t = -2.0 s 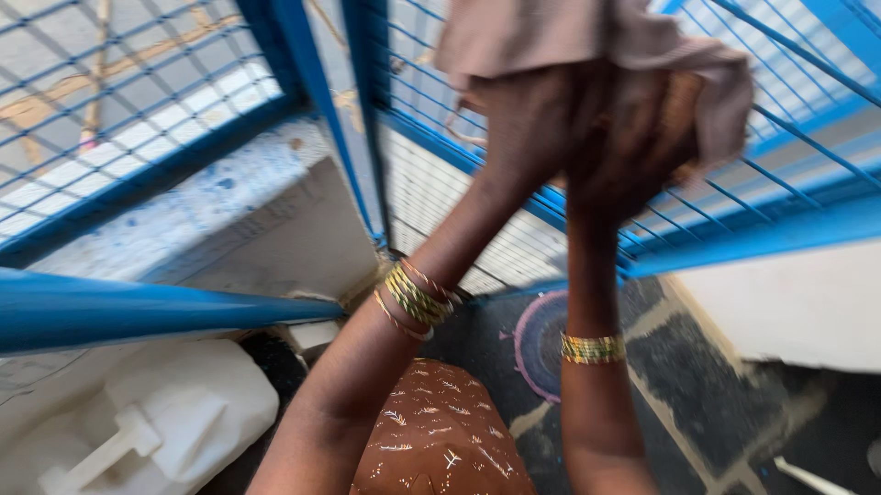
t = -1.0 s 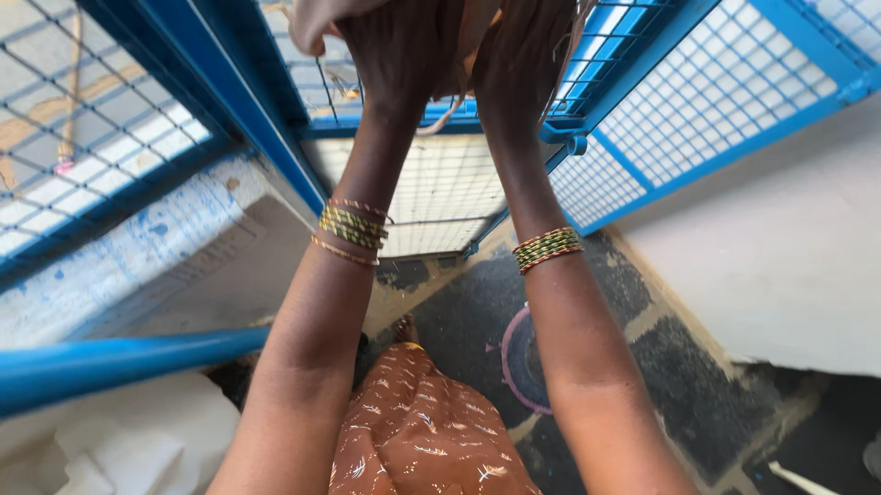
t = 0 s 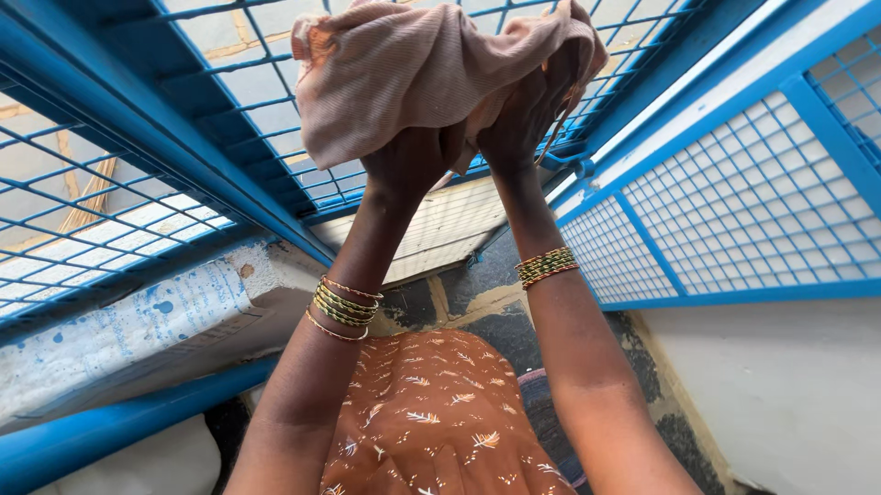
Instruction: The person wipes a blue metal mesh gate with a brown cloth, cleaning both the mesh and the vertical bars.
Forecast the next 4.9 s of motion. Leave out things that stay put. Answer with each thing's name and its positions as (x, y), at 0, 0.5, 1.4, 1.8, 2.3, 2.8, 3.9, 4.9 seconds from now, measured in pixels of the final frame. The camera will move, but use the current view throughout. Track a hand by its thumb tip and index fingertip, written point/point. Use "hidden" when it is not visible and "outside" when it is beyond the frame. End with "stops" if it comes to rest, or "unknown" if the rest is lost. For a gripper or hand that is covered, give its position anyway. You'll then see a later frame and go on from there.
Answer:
brown cloth: (434, 71) (443, 79) (476, 213) (510, 225) (495, 196) (489, 222) (417, 211) (590, 153)
blue metal mesh gate: (420, 131) (442, 134) (450, 135) (444, 125) stops
left hand: (468, 106)/(428, 55) (472, 90)/(440, 45) (483, 232)/(479, 214) (526, 238)/(504, 225) (489, 221)/(489, 205) (501, 226)/(488, 221) (439, 204)/(396, 200) (638, 153)/(617, 131)
right hand: (463, 79)/(541, 51) (475, 83)/(533, 46) (496, 233)/(492, 201) (536, 223)/(551, 194) (522, 207)/(524, 178) (520, 225)/(528, 191) (451, 213)/(437, 195) (584, 174)/(606, 143)

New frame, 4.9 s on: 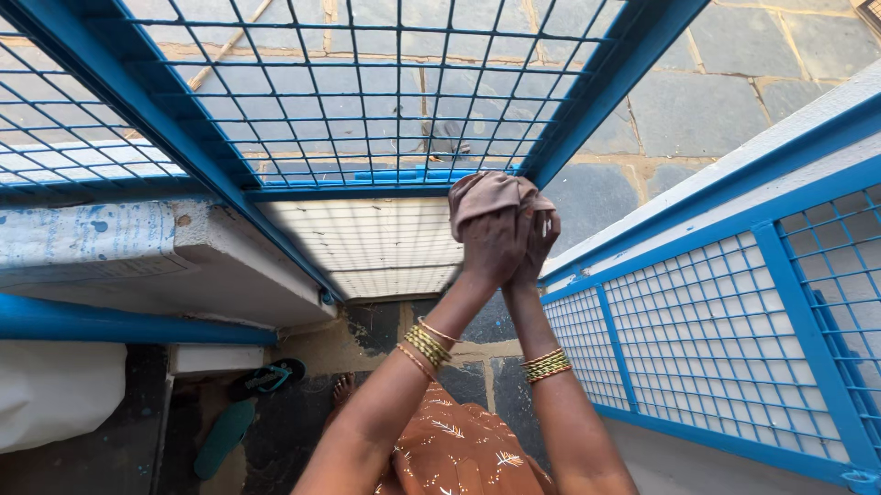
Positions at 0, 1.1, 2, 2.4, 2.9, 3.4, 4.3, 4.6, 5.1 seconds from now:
brown cloth: (496, 199) (394, 190) outside outside (261, 9) (298, 99) (377, 20) outside outside
left hand: (529, 211)/(518, 184) (378, 210)/(370, 188) outside outside (275, 24)/outside (298, 106)/(275, 66) (332, 18)/outside outside outside
right hand: (495, 220)/(520, 196) (394, 206)/(425, 183) outside outside (261, 2)/outside (314, 107)/(329, 70) (382, 78)/(433, 20) outside outside

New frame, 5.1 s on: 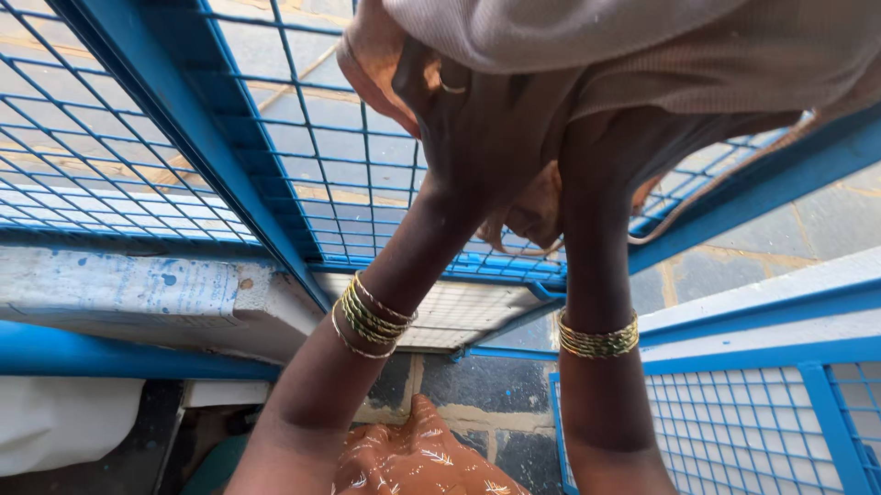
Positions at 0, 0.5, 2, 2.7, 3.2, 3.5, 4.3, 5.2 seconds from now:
brown cloth: (592, 48) (545, 136) (492, 328) (752, 132) (627, 229) (574, 275) (529, 322) (514, 343)
left hand: (583, 91)/(571, 38) (524, 160)/(521, 124) (487, 341)/(476, 311) (713, 185)/(735, 132) (650, 253)/(643, 188) (584, 296)/(589, 260) (522, 346)/(538, 321) (432, 266)/(440, 241)
right hand: (591, 69)/(728, 35) (494, 139)/(601, 111) (514, 323)/(531, 303) (662, 146)/(800, 115) (626, 210)/(762, 235) (559, 265)/(636, 272) (525, 333)/(547, 310) (517, 357)/(509, 331)

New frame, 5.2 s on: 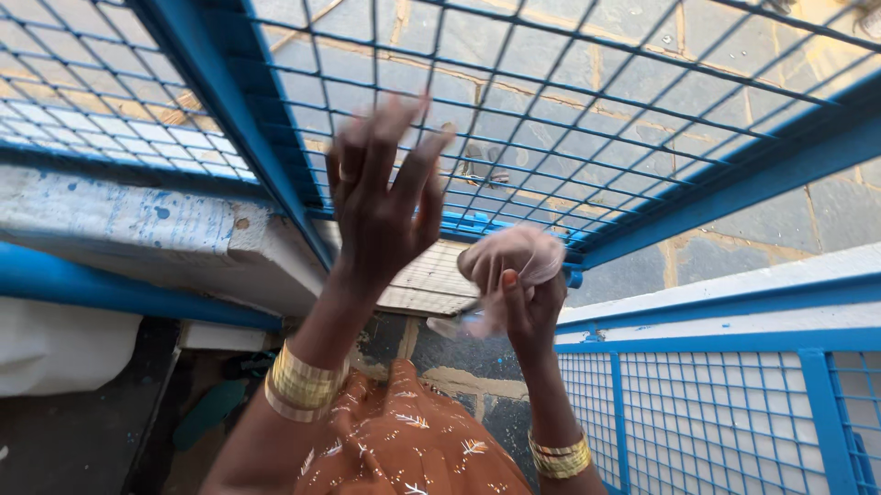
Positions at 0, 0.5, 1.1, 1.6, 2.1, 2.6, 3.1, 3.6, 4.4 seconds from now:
brown cloth: (509, 264) (464, 226) (454, 228) (467, 236) (496, 234) (496, 230) (533, 237) (533, 236) (546, 249)
left hand: (434, 165)/(444, 138) (433, 123)/(459, 87) (415, 111)/(436, 80) (415, 117)/(436, 89) (425, 121)/(442, 97) (414, 122)/(445, 90) (425, 126)/(453, 92) (420, 127)/(453, 93) (433, 134)/(456, 97)
right hand: (511, 275)/(505, 255) (426, 226)/(440, 215) (418, 225)/(436, 213) (432, 228)/(452, 217) (464, 219)/(487, 209) (464, 227)/(487, 213) (498, 230)/(526, 216) (501, 229)/(531, 212) (518, 232)/(555, 222)

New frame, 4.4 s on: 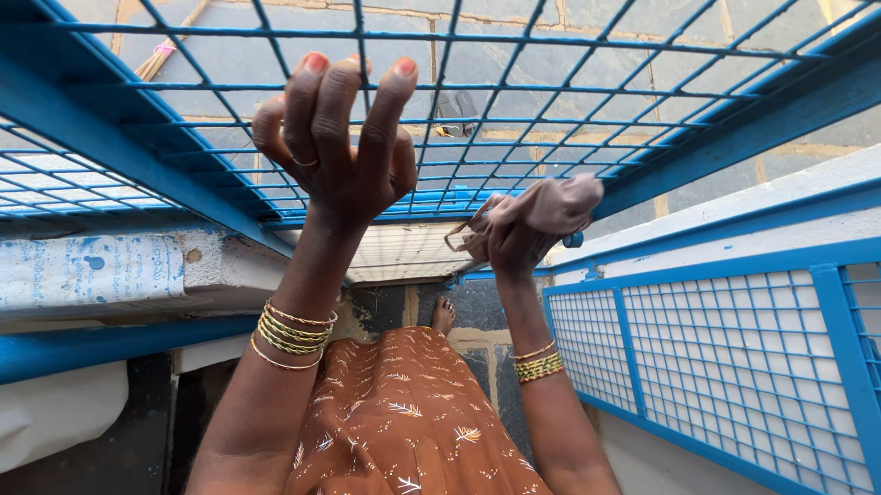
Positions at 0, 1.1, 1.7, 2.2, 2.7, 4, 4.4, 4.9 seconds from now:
brown cloth: (540, 213) (464, 208) (429, 203) (428, 200) (427, 209) (415, 156) (370, 266) (369, 135)
left hand: (385, 122)/(406, 69) (369, 122)/(396, 64) (362, 95)/(388, 57) (369, 99)/(388, 57) (354, 112)/(355, 75) (348, 219)/(349, 186) (290, 227)/(284, 202) (364, 136)/(333, 101)
right hand: (505, 199)/(545, 181) (418, 219)/(450, 189) (384, 216)/(407, 182) (374, 223)/(398, 185) (362, 247)/(388, 199) (419, 166)/(453, 129) (457, 220)/(453, 219) (408, 140)/(417, 91)

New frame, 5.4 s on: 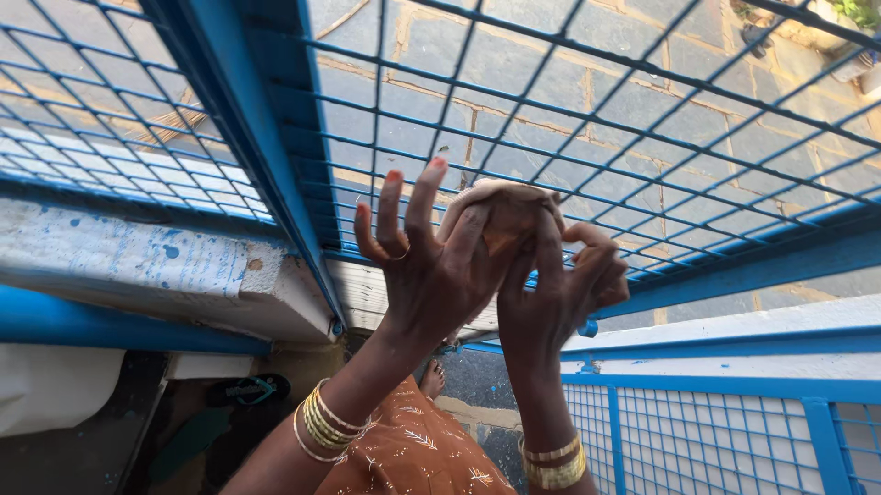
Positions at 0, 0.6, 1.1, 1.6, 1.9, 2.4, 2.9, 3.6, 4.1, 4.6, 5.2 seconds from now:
brown cloth: (501, 220) (502, 208) (496, 206) (545, 213) (551, 222) (549, 230) (587, 234) (618, 251) (624, 240) (650, 253) (652, 249)
left hand: (507, 230)/(483, 199) (506, 237)/(488, 180) (508, 251)/(485, 194) (550, 243)/(536, 195) (555, 269)/(544, 214) (554, 273)/(549, 224) (590, 273)/(582, 218) (596, 279)/(608, 228) (618, 280)/(621, 235) (613, 286)/(637, 236) (641, 282)/(651, 240)
right hand: (526, 238)/(543, 206) (515, 255)/(535, 197) (506, 257)/(530, 202) (545, 253)/(583, 202) (544, 269)/(584, 219) (550, 276)/(592, 225) (581, 265)/(617, 228) (619, 278)/(683, 245) (631, 271)/(665, 228) (646, 283)/(703, 255) (654, 276)/(681, 243)

